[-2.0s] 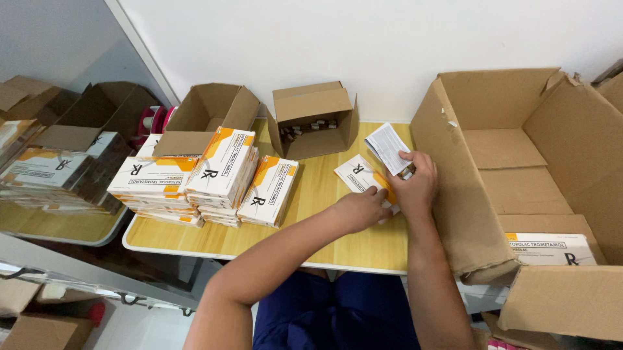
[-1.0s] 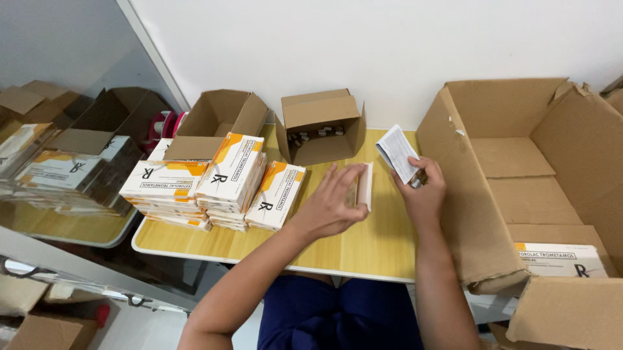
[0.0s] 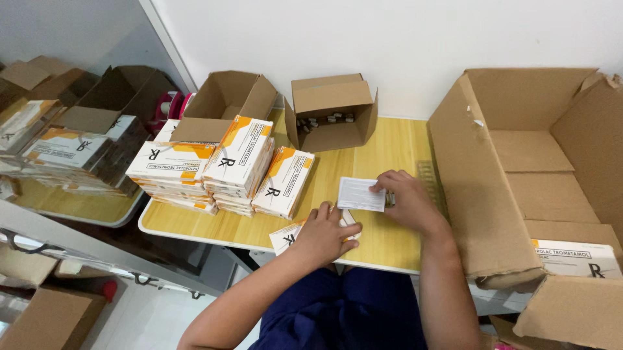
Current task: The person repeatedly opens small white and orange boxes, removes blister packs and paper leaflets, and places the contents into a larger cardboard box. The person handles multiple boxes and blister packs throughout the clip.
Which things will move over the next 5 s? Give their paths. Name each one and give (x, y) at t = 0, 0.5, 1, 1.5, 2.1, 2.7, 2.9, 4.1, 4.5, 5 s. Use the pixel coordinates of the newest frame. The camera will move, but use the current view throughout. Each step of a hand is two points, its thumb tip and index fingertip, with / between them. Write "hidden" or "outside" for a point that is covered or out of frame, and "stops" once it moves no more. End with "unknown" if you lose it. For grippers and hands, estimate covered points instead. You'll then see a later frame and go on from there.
white and orange medicine box: (311, 233) (308, 233) (314, 237) (348, 208) (360, 156) (359, 158) (358, 161) stops
ampoule blister pack with folded paper leaflet: (365, 194) (368, 222) (368, 230) (380, 194) hidden hidden hidden hidden hidden hidden
left hand: (355, 248)/(357, 231) (349, 256)/(358, 233) (351, 260)/(352, 213) (388, 224)/(365, 177) (385, 168)/(348, 141) (381, 168)/(348, 138) (382, 168)/(345, 137) (382, 171)/(355, 147) (381, 171)/(365, 153) (383, 169)/(352, 148)
right hand: (383, 207)/(375, 190) (382, 236)/(375, 220) (377, 209)/(381, 200) (381, 183)/(379, 177) (379, 144)/(380, 135) (374, 148)/(370, 143) (371, 155)/(370, 146) (375, 153)/(372, 149) (372, 155)/(373, 153) (375, 163)/(367, 155)

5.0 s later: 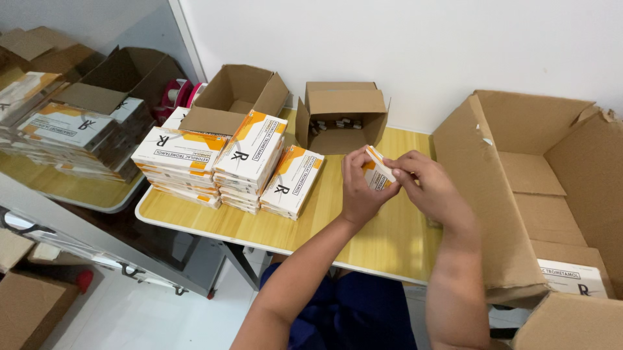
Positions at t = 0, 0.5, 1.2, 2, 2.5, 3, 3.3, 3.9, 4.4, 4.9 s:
white and orange medicine box: (378, 170) (377, 172) (350, 153) (296, 174) (291, 176) stops
clear plastic blister tray: (433, 198) (433, 198) (433, 198) (433, 198) (413, 187) (359, 194) (364, 193) (359, 197) (367, 203) (367, 203)
small glass ampoules with white labels: hidden hidden hidden hidden hidden hidden hidden (340, 129) (339, 136) (365, 176)
left hand: (398, 178)/(371, 154) (399, 185)/(373, 155) (362, 197)/(369, 174) (318, 206)/(322, 183) (357, 216)/(361, 201) (347, 209)/(351, 196) (354, 197)/(358, 188) (352, 191)/(351, 177) (350, 187)/(346, 167) (351, 184)/(355, 176)
right hand: (394, 172)/(386, 163) (382, 179)/(383, 170) (381, 141)/(383, 132) (322, 160)/(321, 144) (384, 206)/(395, 186) (370, 176)/(370, 163) (343, 136)/(341, 125) (342, 132)/(335, 122) (343, 141)/(338, 131) (361, 183)/(360, 177)

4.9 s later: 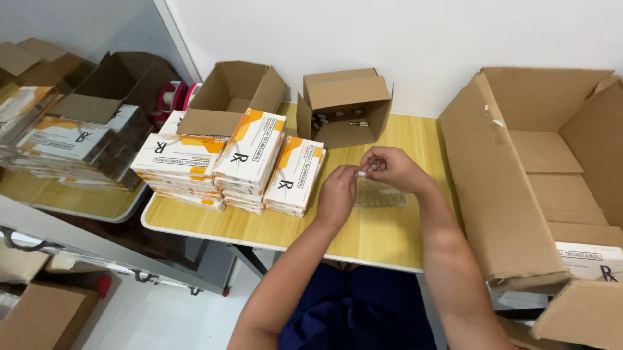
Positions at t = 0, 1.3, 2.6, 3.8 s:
small glass ampoules with white labels: (369, 168) (347, 191) (347, 190) hidden
left hand: (355, 177)/(358, 169) (344, 208)/(346, 200) (345, 207)/(346, 203) (347, 181)/(348, 158)
right hand: (366, 175)/(364, 169) (367, 172)/(361, 165) (356, 199)/(353, 193) (364, 174)/(360, 169)

